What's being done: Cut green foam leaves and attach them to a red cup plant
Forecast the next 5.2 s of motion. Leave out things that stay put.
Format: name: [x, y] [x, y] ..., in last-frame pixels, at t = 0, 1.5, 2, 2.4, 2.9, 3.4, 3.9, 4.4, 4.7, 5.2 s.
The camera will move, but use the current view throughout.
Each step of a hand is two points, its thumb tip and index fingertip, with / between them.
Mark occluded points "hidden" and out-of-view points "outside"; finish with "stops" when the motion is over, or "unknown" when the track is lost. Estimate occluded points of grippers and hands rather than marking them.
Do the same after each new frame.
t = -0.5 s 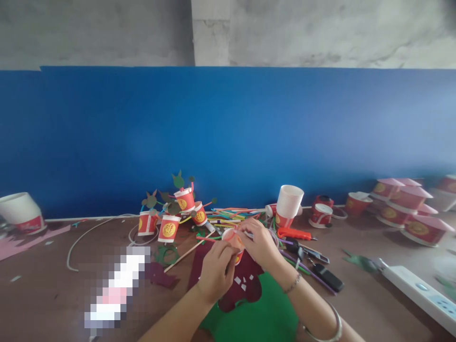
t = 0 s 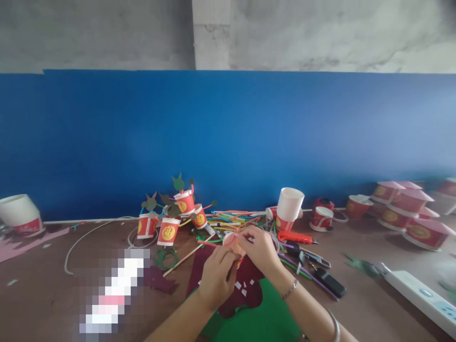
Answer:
red paper cup with orange pipe cleaners: [233, 247] [235, 253] [236, 253] [236, 254] [236, 253] [237, 253] [236, 255] [236, 262] [236, 263] [234, 252]
left hand: [235, 261]/[242, 260] [230, 239]/[233, 239] [232, 238]/[233, 239] [233, 238]/[235, 237] [234, 234]/[235, 237] [235, 233]/[235, 239] [232, 234]/[236, 238] [236, 236]/[238, 241] [237, 238]/[238, 238] [232, 233]/[232, 235]
right hand: [242, 235]/[239, 241] [240, 236]/[238, 243] [240, 236]/[237, 242] [241, 235]/[238, 241] [241, 235]/[239, 243] [241, 236]/[236, 239] [239, 236]/[238, 238] [238, 237]/[241, 243] [239, 237]/[241, 242] [243, 229]/[240, 232]

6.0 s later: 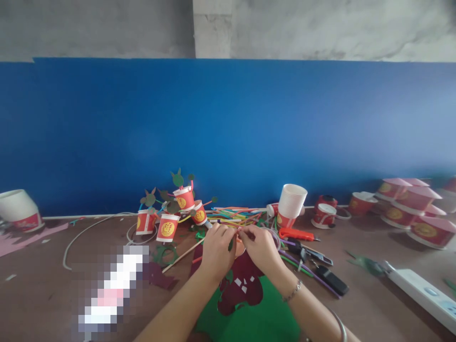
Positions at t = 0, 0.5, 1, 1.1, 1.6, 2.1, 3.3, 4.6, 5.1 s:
round green foam leaf: [231, 244] [230, 243] [224, 236] [223, 235] [229, 238] [244, 217] [241, 229] [231, 223] [230, 224]
left hand: [236, 234]/[238, 236] [236, 233]/[237, 236] [233, 230]/[233, 233] [232, 229]/[232, 230] [231, 236]/[233, 222] [235, 231]/[237, 233] [235, 234]/[242, 231] [234, 227]/[236, 225] [235, 228]/[234, 223]
right hand: [240, 230]/[239, 241] [241, 231]/[239, 239] [249, 229]/[251, 237] [253, 228]/[255, 237] [238, 238]/[226, 233] [250, 219]/[247, 218] [249, 225]/[236, 219] [232, 259]/[235, 238] [231, 255]/[234, 236]

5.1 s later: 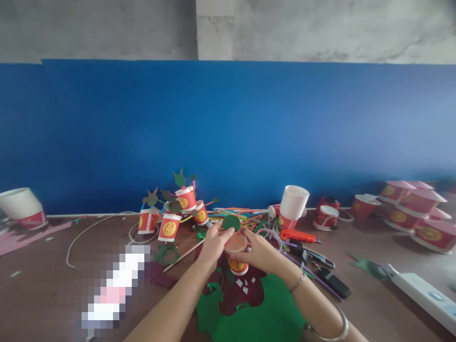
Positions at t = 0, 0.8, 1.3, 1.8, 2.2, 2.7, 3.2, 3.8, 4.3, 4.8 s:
red paper cup with orange pipe cleaners: [237, 255] [236, 256] [235, 254] [225, 245] [225, 247] [220, 243] [220, 244] [219, 257] [220, 244] [222, 243]
round green foam leaf: [232, 224] [231, 226] [231, 225] [223, 219] [221, 220] [219, 219] [219, 223] [218, 223] [220, 220] [222, 220]
left hand: [237, 228]/[236, 224] [237, 227]/[237, 226] [236, 226]/[236, 224] [229, 222]/[228, 219] [224, 223]/[222, 225] [222, 222]/[220, 221] [222, 226]/[220, 225] [220, 222]/[210, 232] [219, 220]/[218, 228] [219, 222]/[220, 224]
right hand: [232, 255]/[236, 236] [233, 258]/[236, 241] [231, 257]/[236, 243] [232, 254]/[233, 224] [239, 267]/[235, 272] [238, 279]/[234, 272] [239, 281]/[238, 276] [241, 280]/[239, 276] [237, 271]/[232, 267] [230, 254]/[223, 251]

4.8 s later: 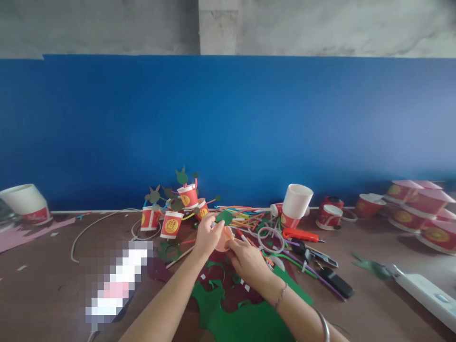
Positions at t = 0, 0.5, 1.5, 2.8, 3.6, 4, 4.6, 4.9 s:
round green foam leaf: [224, 219] [226, 218] [220, 223] [224, 222] [223, 218] [236, 218] [232, 216] [228, 216]
left hand: [221, 220]/[222, 222] [222, 222]/[224, 226] [220, 227]/[220, 228] [225, 228]/[229, 226] [211, 225]/[216, 218] [215, 234]/[221, 237] [220, 233]/[214, 242] [217, 233]/[216, 237]
right hand: [232, 252]/[225, 249] [233, 250]/[227, 250] [231, 246]/[228, 247] [241, 237]/[233, 236] [228, 249]/[225, 243] [231, 243]/[234, 250] [231, 242]/[230, 239] [231, 243]/[231, 245]

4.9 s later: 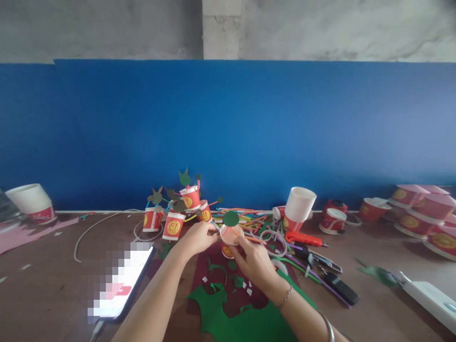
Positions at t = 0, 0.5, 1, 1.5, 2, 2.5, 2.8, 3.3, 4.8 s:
red paper cup with orange pipe cleaners: [230, 242] [226, 246] [219, 247] stops
round green foam leaf: [230, 219] [227, 225] [221, 226] stops
left hand: [219, 235]/[218, 240] [227, 228]/[226, 229] [220, 227]/[209, 234] [215, 228]/[208, 233] [218, 228]/[216, 221] [217, 217]/[217, 210] [217, 211]/[220, 205] [238, 273]/[246, 270] [236, 261]/[236, 260]
right hand: [233, 246]/[233, 248] [232, 252]/[231, 255] [232, 254]/[222, 246] [239, 262]/[235, 262] [239, 275]/[234, 276] [241, 278]/[234, 276] [239, 283]/[234, 280] [242, 282]/[239, 287] [256, 250]/[255, 254]

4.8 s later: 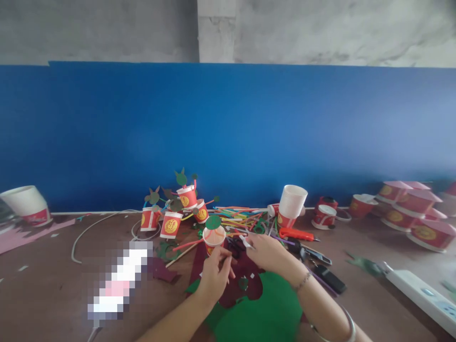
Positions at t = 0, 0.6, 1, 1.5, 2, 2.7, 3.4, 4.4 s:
small white tape piece: [246, 242] [235, 249] [234, 250] [231, 253] [229, 253] hidden hidden hidden
right hand: [251, 246]/[250, 250] [238, 253]/[238, 256] [238, 251]/[237, 254] [237, 252]/[231, 259] [237, 254]/[239, 266] [255, 243]/[255, 246] [239, 253]/[235, 258] [237, 256]/[230, 249]

